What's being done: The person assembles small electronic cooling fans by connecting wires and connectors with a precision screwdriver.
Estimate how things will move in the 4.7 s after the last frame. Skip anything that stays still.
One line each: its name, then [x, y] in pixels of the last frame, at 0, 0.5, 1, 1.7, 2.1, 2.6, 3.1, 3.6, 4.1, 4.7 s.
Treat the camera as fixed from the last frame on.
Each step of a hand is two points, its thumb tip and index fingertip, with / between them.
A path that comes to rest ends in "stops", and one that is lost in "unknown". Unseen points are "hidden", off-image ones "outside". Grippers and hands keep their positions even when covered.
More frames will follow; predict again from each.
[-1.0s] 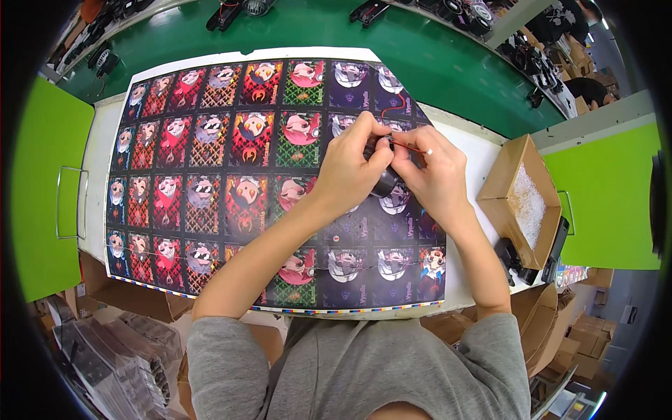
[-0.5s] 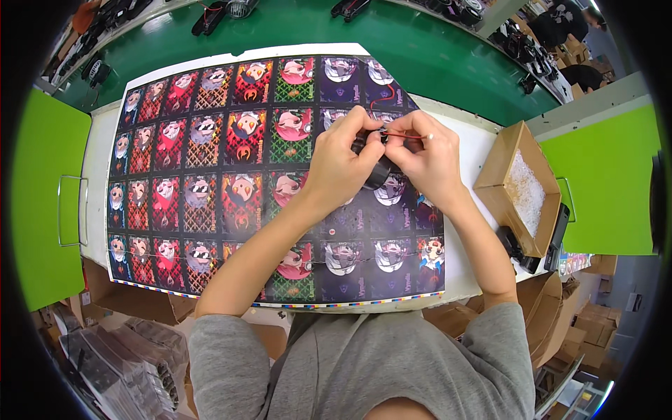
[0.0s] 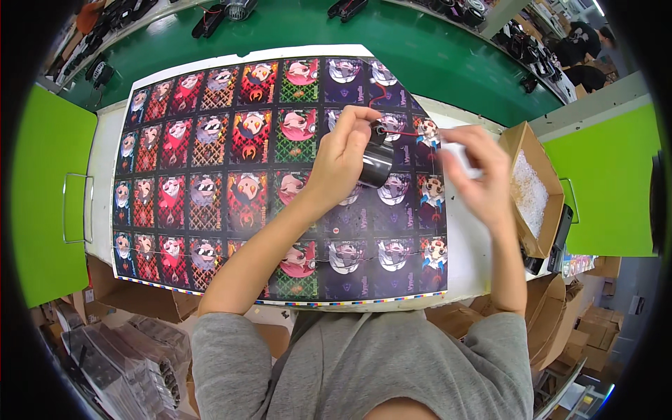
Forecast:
black cylindrical fan housing with red wires: [375, 160] [370, 187] [353, 178] [348, 180] hidden hidden hidden hidden [314, 161] [363, 151]
small clear plastic wire grommet: hidden hidden hidden hidden [354, 108] [367, 105] [367, 118] [362, 122] [351, 85] [365, 107]
left hand: [367, 128]/[373, 121] [389, 127]/[390, 116] [367, 121]/[376, 111] [361, 125]/[367, 120] [343, 117]/[342, 112] [351, 122]/[347, 116] [352, 131]/[351, 121] [350, 127]/[347, 122] [339, 89]/[353, 82] [380, 144]/[382, 117]
right hand: [443, 155]/[445, 135] [534, 178]/[534, 174] [513, 187]/[517, 186] [498, 125]/[497, 115] [360, 111]/[369, 78] [371, 111]/[387, 58] [376, 124]/[380, 46] [376, 129]/[367, 83] [365, 89]/[365, 78] [395, 83]/[393, 78]

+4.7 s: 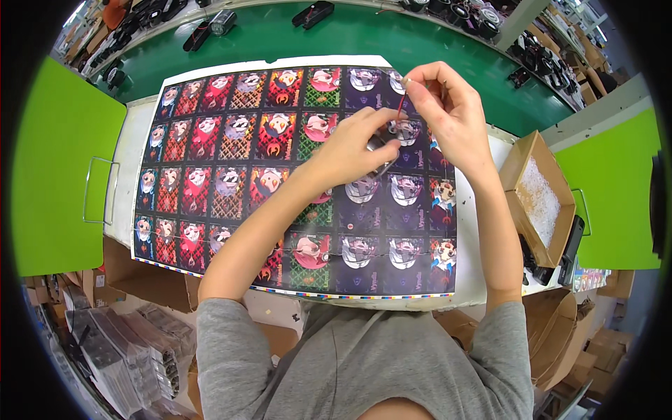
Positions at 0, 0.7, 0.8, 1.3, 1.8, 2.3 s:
small clear plastic wire grommet: [382, 110] [393, 131] [393, 132] hidden hidden hidden
left hand: [396, 147]/[399, 123] [380, 138]/[387, 124] [380, 139]/[387, 125] [385, 139]/[386, 130] stops
right hand: [408, 89]/[407, 84] [413, 146]/[405, 125] [409, 147]/[402, 132] [406, 159]/[398, 128] [409, 158]/[400, 131] [412, 157]/[405, 143]

